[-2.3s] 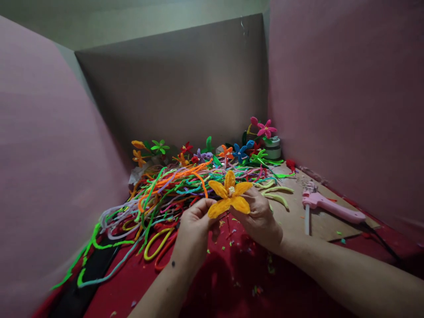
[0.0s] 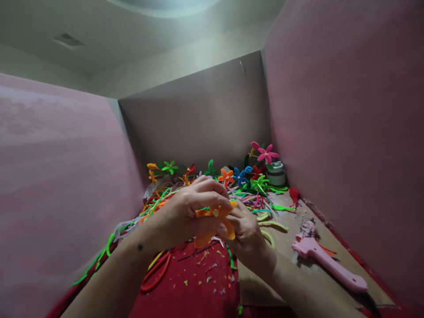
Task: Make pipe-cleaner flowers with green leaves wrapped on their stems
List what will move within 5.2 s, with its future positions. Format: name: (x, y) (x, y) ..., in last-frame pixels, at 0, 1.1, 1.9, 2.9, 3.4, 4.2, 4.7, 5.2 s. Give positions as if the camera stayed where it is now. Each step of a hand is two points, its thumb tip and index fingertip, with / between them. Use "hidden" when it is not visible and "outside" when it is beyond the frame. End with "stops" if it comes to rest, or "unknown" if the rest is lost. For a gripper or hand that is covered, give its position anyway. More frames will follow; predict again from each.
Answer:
yellow-orange five-petal pipe-cleaner flower: (217, 221) (219, 229) (223, 205) (212, 215) (211, 218) (216, 219) (211, 217) (216, 220)
left hand: (227, 225)/(240, 217) (222, 236)/(233, 209) (221, 230)/(217, 220) (208, 228)/(210, 240) (207, 230)/(207, 243) (211, 241)/(214, 248) (204, 232)/(204, 242) (210, 242)/(210, 251)
right hand: (218, 228)/(212, 229) (214, 240)/(208, 225) (218, 213)/(217, 211) (207, 227)/(208, 222) (202, 228)/(200, 221) (207, 227)/(205, 228) (206, 229)/(204, 226) (208, 231)/(207, 222)

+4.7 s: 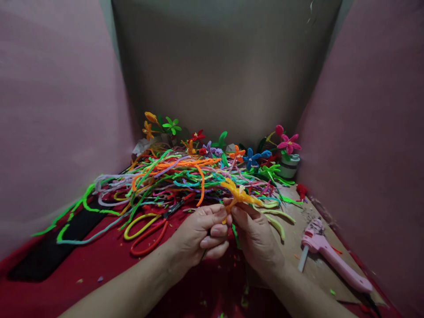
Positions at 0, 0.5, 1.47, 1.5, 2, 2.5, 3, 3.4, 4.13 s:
yellow-orange five-petal pipe-cleaner flower: (239, 195) (240, 199) (239, 192) (239, 190) (230, 192) (229, 194) (231, 195) (229, 193) (232, 196)
left hand: (228, 211)/(228, 221) (228, 221)/(226, 231) (228, 208)/(227, 223) (229, 209)/(226, 221) (221, 206)/(216, 222) (219, 212)/(219, 221) (219, 218)/(220, 225) (221, 212)/(220, 223) (221, 210)/(220, 222)
right hand: (233, 208)/(229, 204) (232, 211)/(231, 200) (231, 205)/(230, 202) (230, 204)/(229, 199) (222, 206)/(217, 203) (223, 210)/(220, 209) (221, 206)/(220, 204) (219, 212)/(216, 206) (225, 211)/(225, 210)

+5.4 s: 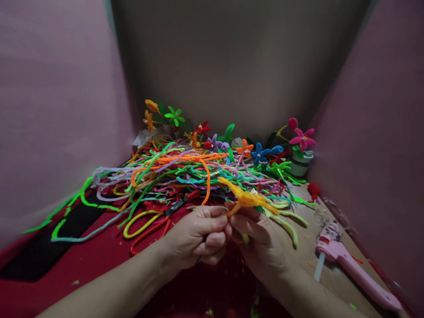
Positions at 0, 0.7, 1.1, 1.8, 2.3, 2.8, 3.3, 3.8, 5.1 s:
yellow-orange five-petal pipe-cleaner flower: (244, 198) (245, 202) (245, 197) (246, 200) (248, 199) (243, 210) (244, 204) (247, 206) (244, 209)
left hand: (229, 216)/(229, 230) (224, 220)/(225, 231) (232, 216)/(231, 231) (227, 221)/(226, 233) (234, 226)/(231, 226) (245, 224)/(241, 240) (239, 224)/(236, 217) (232, 229)/(237, 184) (252, 247)/(251, 165)
right hand: (233, 220)/(233, 217) (230, 216)/(232, 203) (232, 217)/(230, 206) (233, 213)/(232, 209) (238, 213)/(229, 214) (234, 227)/(235, 210) (235, 224)/(237, 207) (237, 225)/(239, 202) (234, 227)/(238, 208)

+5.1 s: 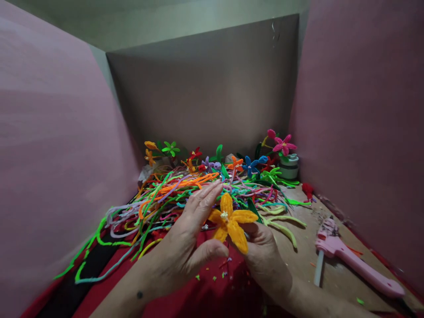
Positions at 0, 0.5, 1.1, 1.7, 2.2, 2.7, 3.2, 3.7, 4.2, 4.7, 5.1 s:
yellow-orange five-petal pipe-cleaner flower: (229, 221) (229, 223) (235, 207) (235, 213) (231, 220) (233, 217) (237, 205) (234, 206) (238, 211) (240, 211) (230, 207)
left hand: (229, 249)/(222, 186) (234, 245)/(228, 197) (214, 212)/(214, 203) (228, 246)/(228, 258) (244, 242)/(246, 251) (245, 250)/(241, 254) (235, 238)/(233, 234) (228, 226)/(229, 237) (225, 234)/(225, 241) (226, 227)/(229, 236) (223, 225)/(225, 232)
right hand: (223, 238)/(223, 221) (223, 240)/(222, 226) (230, 219)/(228, 221) (232, 225)/(232, 220) (232, 229)/(231, 233) (230, 231)/(231, 226) (232, 220)/(230, 218) (223, 231)/(223, 216) (228, 234)/(228, 227) (228, 223)/(228, 216) (223, 227)/(222, 222)

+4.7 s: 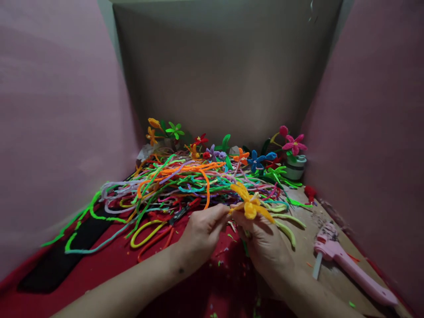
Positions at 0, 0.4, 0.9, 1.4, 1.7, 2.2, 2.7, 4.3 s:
yellow-orange five-petal pipe-cleaner flower: (249, 204) (238, 198) (232, 195) (231, 195) (233, 197) (234, 205) (239, 199) (233, 195)
left hand: (231, 218)/(233, 228) (228, 216)/(229, 223) (223, 216)/(224, 226) (221, 212)/(219, 225) (222, 216)/(224, 222) (219, 226)/(216, 236) (221, 220)/(228, 216) (223, 212)/(225, 218)
right hand: (236, 214)/(236, 207) (228, 217)/(227, 212) (221, 214)/(223, 208) (221, 212)/(220, 204) (220, 213)/(220, 206) (220, 225)/(215, 217) unknown

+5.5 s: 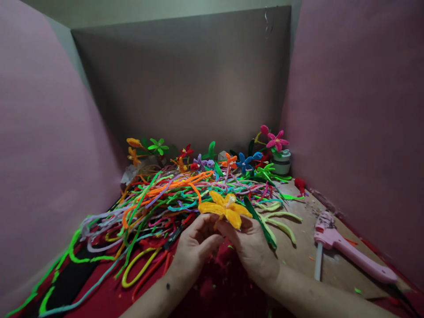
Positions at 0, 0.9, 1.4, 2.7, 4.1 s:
yellow-orange five-petal pipe-cleaner flower: (226, 208) (223, 217) (216, 235) (217, 225) (230, 201)
left hand: (223, 235)/(221, 226) (215, 236)/(222, 250) (187, 214)/(191, 242) (211, 239)/(212, 254) (224, 228)/(228, 233)
right hand: (217, 222)/(215, 217) (214, 234)/(213, 234) (216, 245)/(208, 250) (212, 243)/(209, 247) (221, 217)/(212, 218)

